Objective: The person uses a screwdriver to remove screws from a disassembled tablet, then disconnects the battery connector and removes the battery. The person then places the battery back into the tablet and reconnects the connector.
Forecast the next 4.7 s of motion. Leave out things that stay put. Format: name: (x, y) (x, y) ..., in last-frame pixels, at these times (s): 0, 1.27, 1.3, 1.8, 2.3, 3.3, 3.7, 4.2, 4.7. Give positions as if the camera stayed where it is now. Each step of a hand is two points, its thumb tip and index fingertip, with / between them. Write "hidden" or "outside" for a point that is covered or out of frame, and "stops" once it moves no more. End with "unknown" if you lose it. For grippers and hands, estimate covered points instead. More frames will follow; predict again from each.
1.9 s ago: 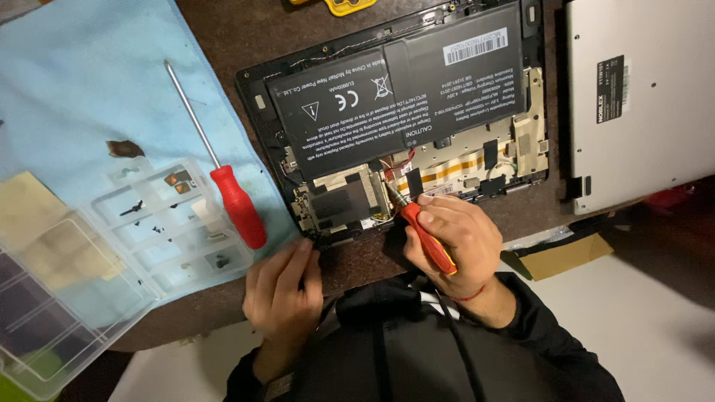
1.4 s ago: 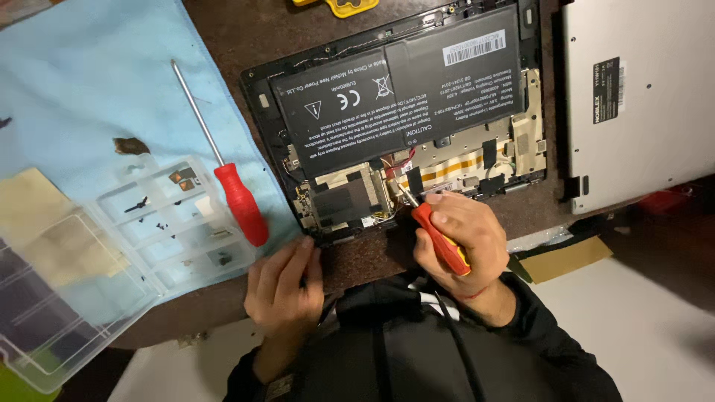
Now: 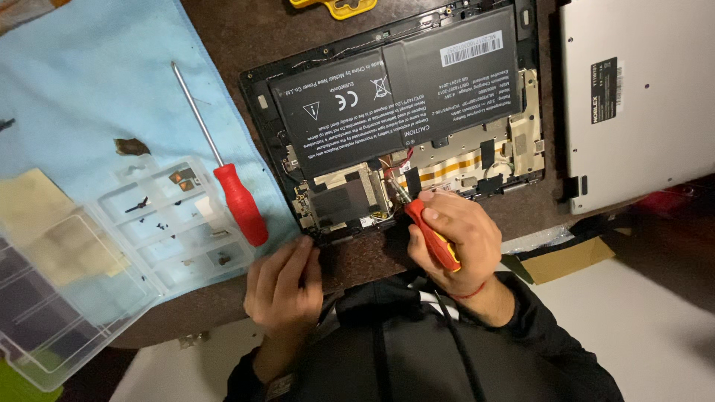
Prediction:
short red and yellow screwdriver: (427, 228) (426, 228) (426, 228) (427, 228) (426, 229) (430, 233) (427, 223) (283, 233) (258, 207)
left hand: (312, 247)/(309, 242) (310, 248)/(309, 242) (310, 248)/(309, 242) (310, 245)/(309, 242) (313, 245)/(308, 242) (313, 245)/(310, 242) (311, 248)/(311, 246) (278, 300)/(281, 279) (264, 301)/(259, 290)
right hand: (412, 226)/(429, 216) (409, 227)/(424, 218) (409, 226)/(424, 218) (410, 227)/(426, 216) (409, 227)/(424, 219) (414, 233)/(430, 220) (409, 231)/(415, 223) (281, 295)/(255, 273) (254, 264)/(225, 237)

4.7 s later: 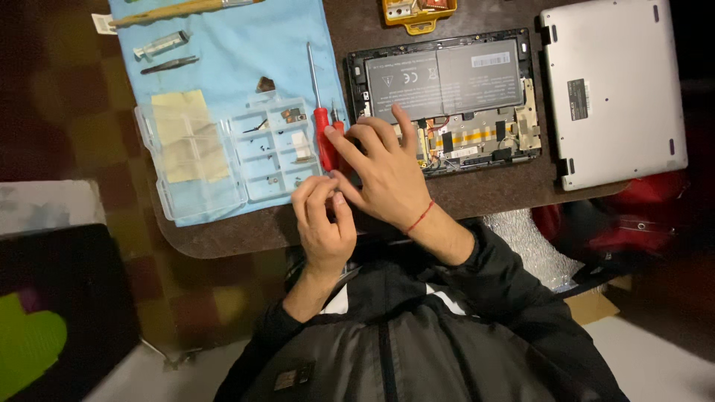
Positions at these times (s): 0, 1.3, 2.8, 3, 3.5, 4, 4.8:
left hand: (336, 193)/(337, 179) (371, 183)/(369, 175) stops
right hand: (333, 167)/(327, 130) (431, 127)/(430, 123) (427, 136)/(428, 127) (426, 134)/(432, 127) (436, 119)/(435, 116) (458, 117)/(461, 109) (445, 115)/(456, 121)

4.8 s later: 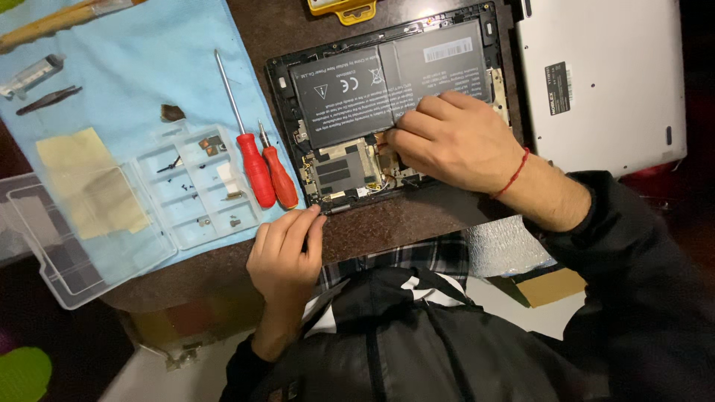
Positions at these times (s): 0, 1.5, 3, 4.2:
short red and yellow screwdriver: (276, 169) (280, 168) (289, 170) (433, 183)
left hand: (322, 214)/(315, 207) (301, 208)/(303, 191) (292, 213)/(293, 191) (329, 208)/(319, 191)
right hand: (394, 136)/(409, 141) (429, 201)/(426, 196) (437, 208)/(434, 202) (411, 184)/(422, 168)

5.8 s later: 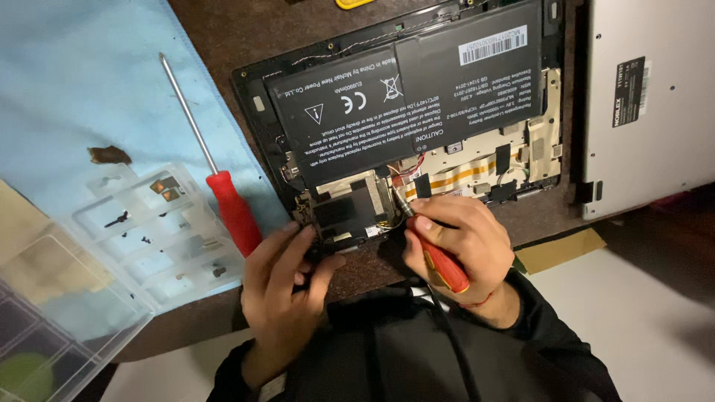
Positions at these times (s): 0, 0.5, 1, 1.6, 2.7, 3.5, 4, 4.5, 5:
short red and yellow screwdriver: (431, 243) (427, 245) (427, 245) (426, 245) (428, 246) (431, 246) (435, 245) (436, 244) (451, 242)
right hand: (406, 234)/(421, 225) (404, 230)/(414, 227) (404, 235)/(414, 227) (404, 238)/(413, 228) (408, 234)/(415, 230) (409, 229)/(420, 230) (409, 230)/(422, 225) (409, 229)/(420, 225) (428, 233)/(432, 210)

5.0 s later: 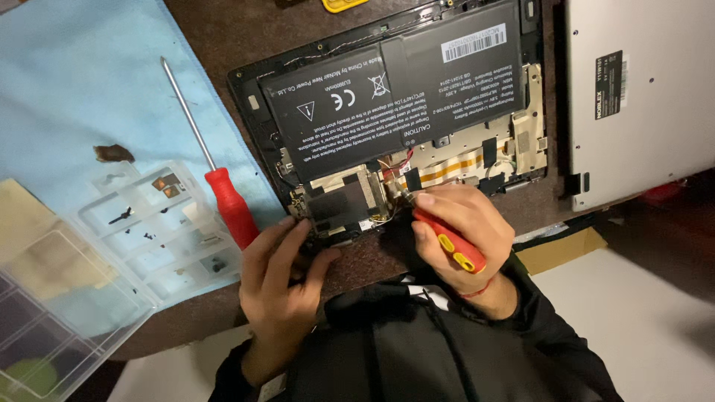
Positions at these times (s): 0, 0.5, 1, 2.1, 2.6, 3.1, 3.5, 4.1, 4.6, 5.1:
short red and yellow screwdriver: (440, 232) (442, 231) (435, 229) (436, 229) (436, 228) (439, 229) (427, 228) stops
right hand: (418, 224)/(421, 202) (405, 213)/(415, 202) (402, 214)/(410, 203) (401, 213)/(409, 202) (402, 214)/(409, 199) (405, 211)/(411, 200) (395, 214)/(403, 197) stops

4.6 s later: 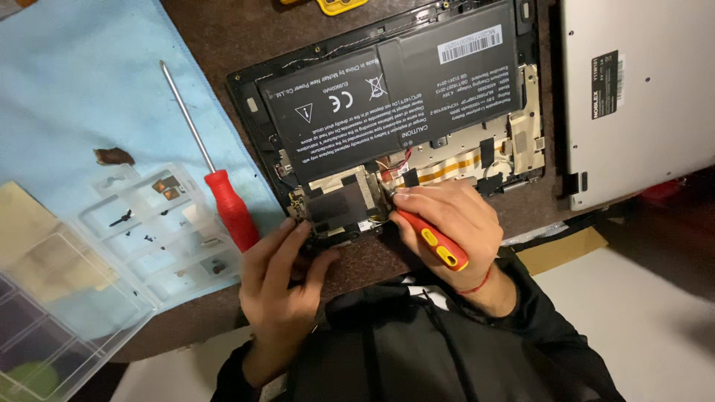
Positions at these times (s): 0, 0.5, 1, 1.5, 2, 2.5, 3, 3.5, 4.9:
short red and yellow screwdriver: (425, 231) (423, 231) (432, 233) (426, 235) (426, 234) (431, 233) (429, 233) (428, 231) (442, 253)
right hand: (393, 216)/(399, 203) (392, 214)/(398, 203) (400, 213)/(409, 204) (393, 220)/(402, 208) (392, 220)/(400, 207) (398, 216)/(407, 206) (395, 218)/(404, 205) (396, 216)/(404, 204) (398, 241)/(419, 230)

